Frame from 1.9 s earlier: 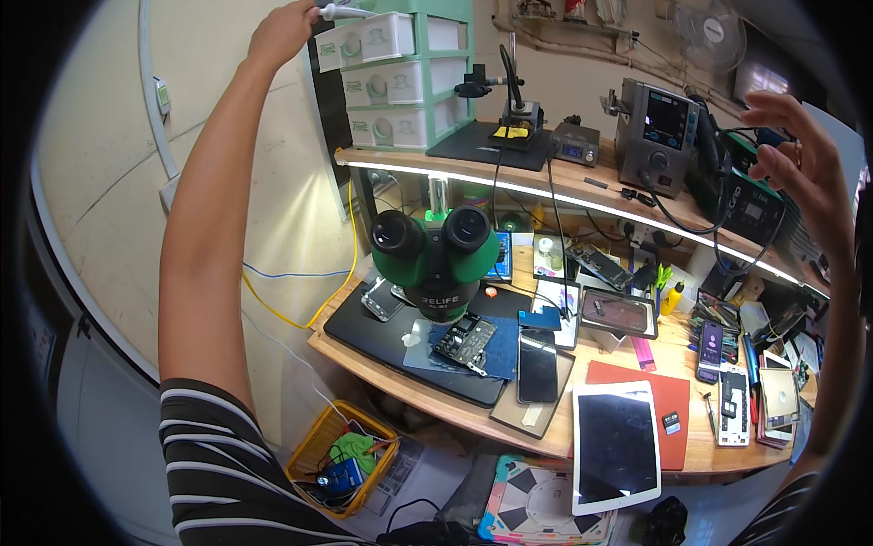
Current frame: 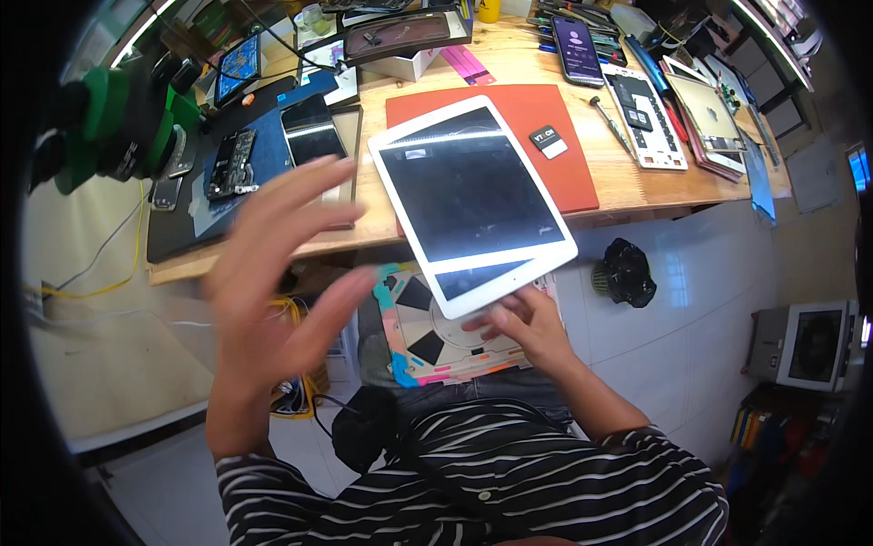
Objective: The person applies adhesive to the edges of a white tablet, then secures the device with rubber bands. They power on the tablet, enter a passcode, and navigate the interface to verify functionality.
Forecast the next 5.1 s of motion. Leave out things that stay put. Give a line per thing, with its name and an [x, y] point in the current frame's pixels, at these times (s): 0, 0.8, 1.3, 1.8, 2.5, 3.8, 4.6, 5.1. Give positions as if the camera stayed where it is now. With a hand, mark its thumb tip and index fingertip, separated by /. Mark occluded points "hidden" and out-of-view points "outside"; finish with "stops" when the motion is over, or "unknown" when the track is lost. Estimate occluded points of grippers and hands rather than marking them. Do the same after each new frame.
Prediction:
white tablet: [471, 202] [470, 231] [462, 228] [448, 230] [449, 232] [450, 242] [406, 184] [367, 178]
left hand: [274, 250]/[239, 149] [404, 228]/[415, 224] [406, 249]/[414, 250] [411, 249]/[419, 257] [395, 265]/[405, 262] [416, 254]/[426, 248] [299, 198]/[363, 168] [265, 202]/[323, 168]
right hand: [501, 305]/[489, 296] [538, 117]/[535, 107] [506, 142]/[509, 141] [510, 141]/[512, 138] [510, 140]/[512, 139] [512, 135]/[512, 130] [547, 194]/[522, 199] [533, 209]/[523, 201]

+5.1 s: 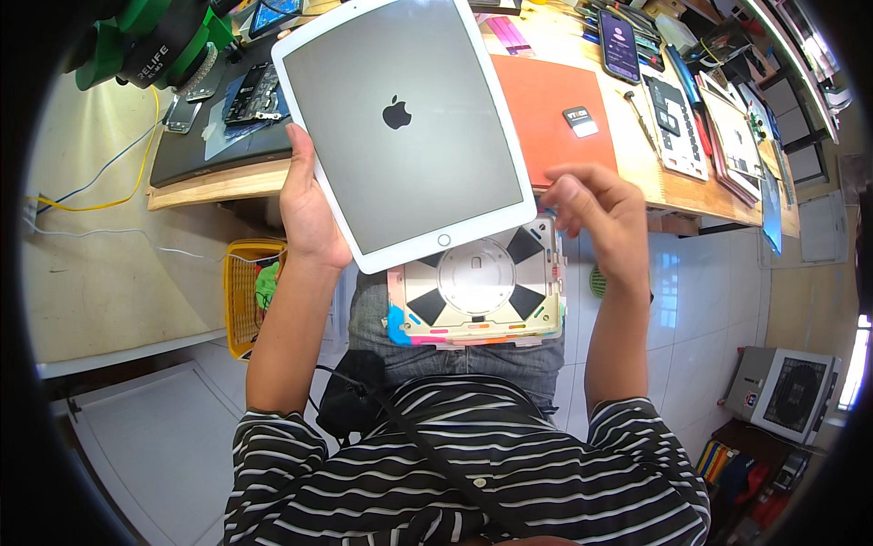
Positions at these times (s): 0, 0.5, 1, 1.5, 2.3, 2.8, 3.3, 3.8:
white tablet: [400, 123] [422, 112] [458, 102] [471, 113] [539, 51] [535, 48] [528, 54] [510, 69]
small black and white card: [581, 121] [581, 121] [580, 117] [613, 115] stops
left hand: [292, 127]/[358, 104] [297, 123]/[369, 103] [330, 105]/[413, 110] [347, 112]/[428, 128] outside outside [414, 20]/[442, 36] [446, 66]/[465, 69]
right hand: [561, 182]/[551, 175] [542, 216]/[533, 202] [580, 129]/[596, 109] [625, 89]/[621, 81] [647, 10]/outside outside [658, 17]/[606, 13] [606, 64]/[576, 80]

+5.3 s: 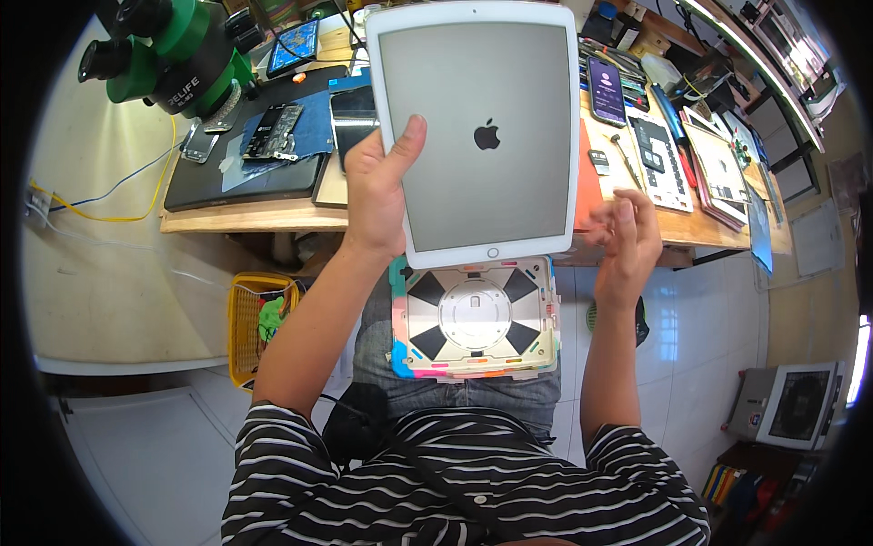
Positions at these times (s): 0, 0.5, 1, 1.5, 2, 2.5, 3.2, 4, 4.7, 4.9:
white tablet: [483, 134] [502, 145] [499, 154] [500, 155] [498, 157] [512, 172] [508, 202] [500, 199] [493, 188] [493, 191]
left hand: [415, 118]/[440, 124] [429, 122]/[465, 131] [412, 124]/[465, 135] [434, 134]/[465, 142] [458, 152]/[467, 148] [436, 86]/[448, 63] [436, 110]/[459, 107] [466, 152]/[466, 143] [472, 155]/[475, 156] [476, 161]/[475, 155]
right hand: [620, 196]/[605, 194] [557, 154]/[539, 153] [555, 165]/[541, 163] [553, 167]/[543, 162] [551, 175]/[542, 164] [570, 190]/[555, 169] [570, 211]/[551, 192] outside/[454, 4] outside/[439, 3] outside/[434, 1]

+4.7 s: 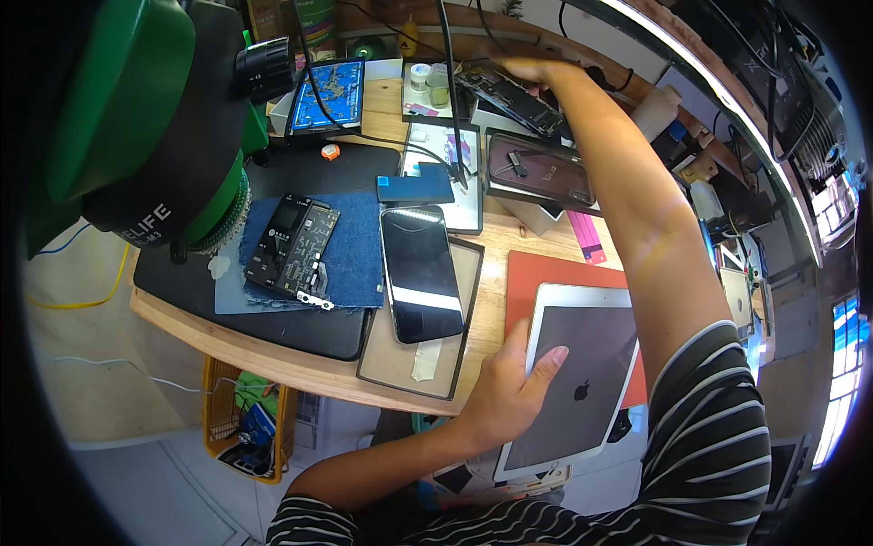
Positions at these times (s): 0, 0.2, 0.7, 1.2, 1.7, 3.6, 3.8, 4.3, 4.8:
white tablet: [576, 382] [572, 381] [576, 382] [575, 383] [574, 405] [629, 393] [637, 394] [684, 375] [688, 393]
yellow rubber band: hidden hidden hidden hidden [593, 160] [740, 279] [736, 286] [785, 278] [803, 301]
yellow rubber band: hidden hidden hidden hidden [606, 173] [616, 346] stops
left hand: [564, 346]/[553, 329] [563, 349]/[551, 324] [565, 350]/[554, 325] [564, 351]/[554, 325] [556, 373]/[561, 345] [688, 337]/[700, 283] [710, 331]/[754, 267] [744, 319]/[769, 262] [749, 339]/[764, 284]
right hand: [477, 48]/[504, 73] [470, 56]/[495, 67] [502, 70]/[509, 71] [514, 55]/[506, 50] [605, 158]/[595, 148] [748, 301]/[737, 276] [746, 304]/[737, 279] [801, 304]/[790, 274] [827, 318]/[808, 294]

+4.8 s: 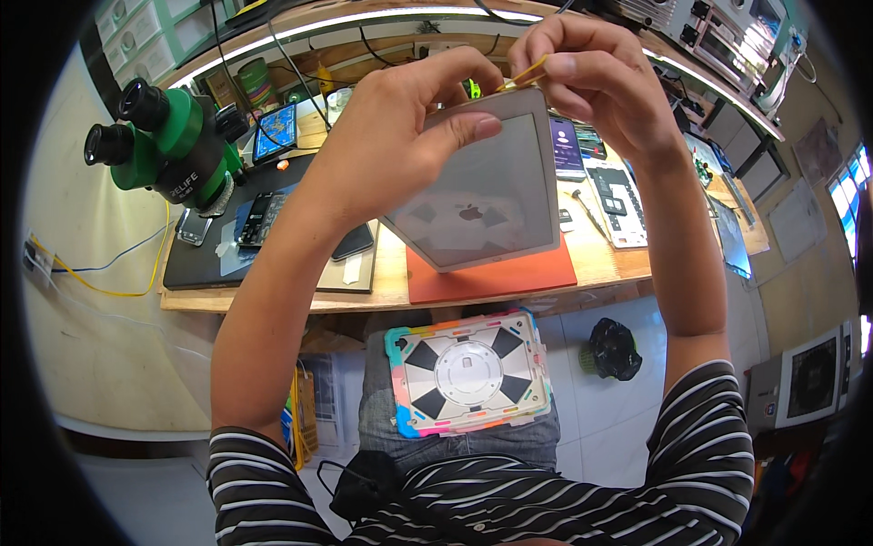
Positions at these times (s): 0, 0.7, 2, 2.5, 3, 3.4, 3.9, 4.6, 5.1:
white tablet: [473, 191] [431, 180] [419, 184] [411, 184] [400, 189] [412, 211] [482, 209] [438, 226] [460, 221]
yellow rubber band: [525, 74] [448, 108] [439, 149] [438, 149] [421, 151] [419, 161] [474, 161] [367, 181] [372, 213]
left hand: [498, 128]/[488, 90] [404, 112]/[399, 83] [333, 114]/[331, 73] [322, 111]/[316, 75] [310, 115]/[299, 89] [283, 167]/[276, 150] [326, 210]/[344, 201] [446, 189]/[417, 100] [453, 162]/[447, 136]
right hand: [544, 61]/[523, 66] [520, 194]/[546, 175] [542, 275]/[552, 231] [542, 275]/[545, 229] [540, 245]/[510, 213] [621, 201]/[609, 114] [583, 186]/[572, 172] [460, 193]/[454, 159] [518, 226]/[516, 218]

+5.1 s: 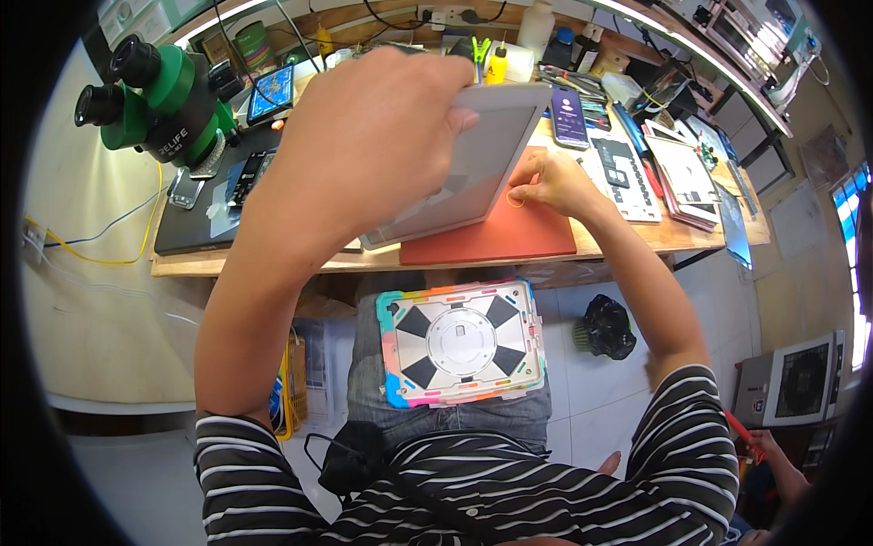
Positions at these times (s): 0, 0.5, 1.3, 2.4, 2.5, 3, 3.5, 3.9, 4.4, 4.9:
white tablet: [457, 175] [439, 159] [445, 167] [438, 132] [413, 129] [378, 131] [365, 152] [362, 149] [345, 180] [337, 200]
yellow rubber band: [364, 163] [369, 194] [368, 211] [387, 179] [373, 181] [346, 186] [334, 200] [340, 195] [328, 215] [334, 232]
yellow rubber band: [517, 199] [520, 180] [507, 58] outside [404, 4] [344, 53] [365, 120] [368, 116] [349, 172] [339, 198]
left hand: [452, 112]/[447, 86] [470, 90]/[448, 72] [506, 81]/[490, 45] [423, 34]/[416, 25] [394, 37]/[387, 26] [331, 59]/[328, 45] [266, 107]/[265, 87] [266, 107]/[261, 87] [225, 178]/[216, 161] [214, 233]/[218, 223]
right hand: [518, 192]/[516, 184] [500, 195]/[500, 191] [520, 65]/[524, 55] [495, 40]/[530, 57] [500, 79]/[525, 69] [501, 192]/[443, 101] [533, 259]/[520, 190] [535, 244]/[521, 187] [592, 124]/[531, 122] [419, 40]/[422, 44]

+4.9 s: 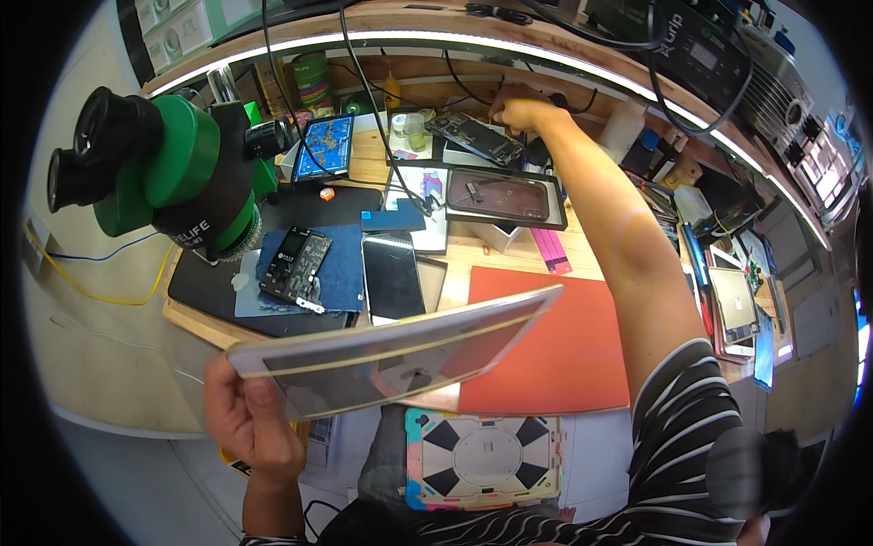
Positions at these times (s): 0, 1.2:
right hand: [497, 116]/[498, 120] [484, 105]/[480, 101]

